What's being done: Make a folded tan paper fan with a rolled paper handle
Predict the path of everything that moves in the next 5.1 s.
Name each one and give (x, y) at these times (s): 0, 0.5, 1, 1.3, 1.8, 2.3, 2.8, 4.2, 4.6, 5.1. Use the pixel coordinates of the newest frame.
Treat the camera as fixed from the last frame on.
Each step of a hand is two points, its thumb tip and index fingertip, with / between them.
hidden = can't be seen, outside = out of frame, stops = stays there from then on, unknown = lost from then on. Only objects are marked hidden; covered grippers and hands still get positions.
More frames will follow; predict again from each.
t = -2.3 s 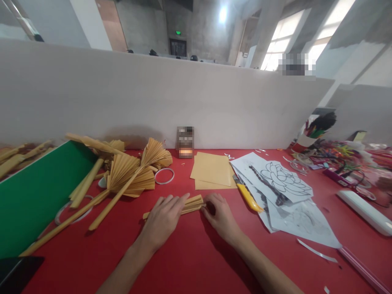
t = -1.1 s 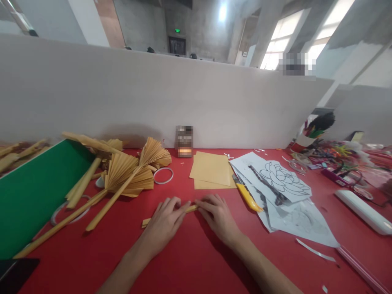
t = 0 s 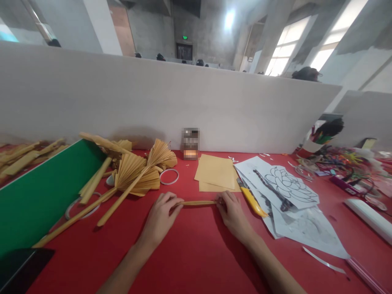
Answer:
pleated tan paper strip: (198, 203) (197, 205) (197, 205) (196, 204) (194, 207) (189, 207) stops
left hand: (181, 204)/(185, 203) (182, 205)/(187, 201) (181, 205)/(184, 206) (179, 205)/(183, 206) (185, 208)/(187, 205) (182, 211)/(191, 203) (191, 210)/(201, 205) (184, 205)/(190, 196) (179, 200)/(175, 206) (195, 197)/(198, 192)
right hand: (220, 202)/(216, 204) (216, 203)/(216, 209) (216, 202)/(214, 205) (219, 202)/(216, 206) (214, 205)/(212, 209) (210, 209)/(208, 212) (211, 209)/(208, 212) (210, 215)/(201, 210) (207, 210)/(203, 212) (206, 213)/(204, 214)

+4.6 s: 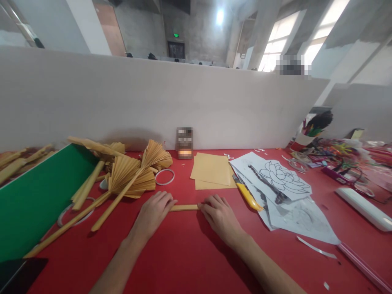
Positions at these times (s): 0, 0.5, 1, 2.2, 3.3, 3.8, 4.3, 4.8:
pleated tan paper strip: (183, 207) (183, 207) (179, 209) (177, 220) (175, 221) (175, 223) stops
yellow utility knife: (246, 194) (246, 194) (246, 194) (216, 208) (212, 216) stops
left hand: (175, 200)/(171, 206) (191, 195)/(194, 191) (199, 206)/(204, 205) (197, 210)/(206, 204) (195, 210)/(203, 205) (192, 213)/(203, 207) (198, 215)/(206, 208) (194, 213)/(204, 207)
right hand: (203, 208)/(200, 210) (203, 210)/(200, 212) (206, 213)/(199, 210) (219, 214)/(213, 199) (224, 230)/(215, 216) (223, 225)/(217, 219) (223, 227)/(216, 220) (222, 229)/(215, 219)

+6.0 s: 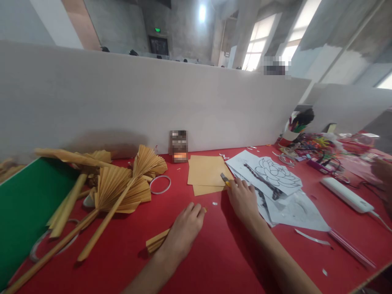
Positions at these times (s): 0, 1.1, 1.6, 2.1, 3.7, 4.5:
pleated tan paper strip: (176, 229) (167, 222) (166, 222) (168, 227) (170, 225) (177, 205)
left hand: (190, 220)/(204, 212) (197, 209)/(199, 212) (199, 208)/(201, 214) (202, 209)/(199, 219) (181, 185)/(181, 182) (160, 176)/(162, 175)
right hand: (231, 186)/(229, 185) (206, 209)/(203, 211) stops

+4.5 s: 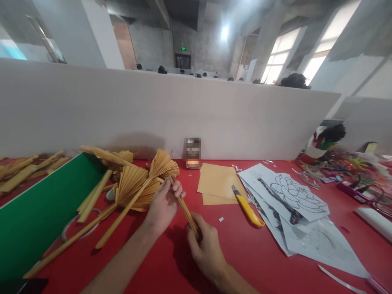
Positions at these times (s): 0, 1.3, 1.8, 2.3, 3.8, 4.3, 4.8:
pleated tan paper strip: (186, 210) (198, 207) (197, 206) (198, 205) (202, 201) (197, 177) (191, 175)
left hand: (174, 179)/(175, 178) (186, 207)/(191, 206) (182, 206)/(183, 209) (184, 205)/(186, 205) (189, 200)/(188, 206) (186, 180)/(183, 182) (177, 173)/(175, 175)
right hand: (187, 230)/(184, 223) (215, 206)/(210, 205) (216, 205)/(212, 206) (217, 205)/(212, 207) (219, 199)/(215, 201) (216, 176)/(212, 176) (211, 175)/(211, 176)

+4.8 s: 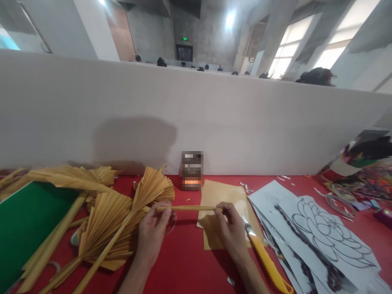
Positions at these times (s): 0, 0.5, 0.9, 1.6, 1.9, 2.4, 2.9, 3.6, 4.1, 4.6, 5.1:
pleated tan paper strip: (190, 208) (188, 208) (186, 207) (189, 210) (195, 214) (193, 225) (192, 220) (186, 213) (179, 215) (178, 213) (184, 210)
left hand: (170, 208)/(168, 208) (170, 210)/(166, 209) (167, 208)/(164, 207) (173, 212)/(168, 211) (180, 217)/(176, 216) (189, 227)/(186, 225) (182, 222)/(181, 220) (172, 214)/(171, 211) (182, 215)/(180, 206) (180, 213)/(179, 206) (186, 218)/(185, 209)
right hand: (218, 210)/(217, 209) (218, 212)/(216, 212) (216, 212)/(216, 210) (215, 213)/(215, 208) (207, 218)/(207, 212) (202, 228)/(202, 223) (210, 219)/(208, 217) (219, 211)/(214, 211) (207, 221)/(204, 216) (206, 216)/(202, 214) (197, 224)/(199, 227)

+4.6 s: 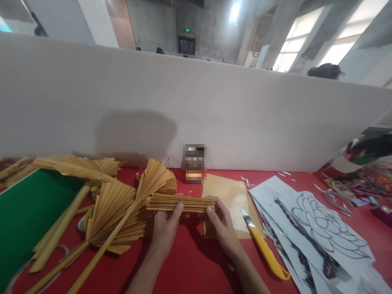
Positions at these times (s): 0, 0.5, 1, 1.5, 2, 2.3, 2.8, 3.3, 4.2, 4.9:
pleated tan paper strip: (181, 203) (186, 201) (192, 204) (191, 207) stops
left hand: (183, 204)/(182, 197) (189, 208)/(187, 200) (191, 208)/(190, 205) (189, 206)/(189, 206) (192, 209)/(192, 206) (193, 210)/(192, 209) (190, 208)/(192, 211) (193, 210)/(192, 207) stops
right hand: (209, 207)/(204, 205) (199, 214)/(201, 217) (196, 217)/(198, 207) (193, 221)/(191, 211) (192, 220)/(191, 213) (192, 221)/(191, 217) (196, 216)/(192, 216) (193, 219)/(192, 217) stops

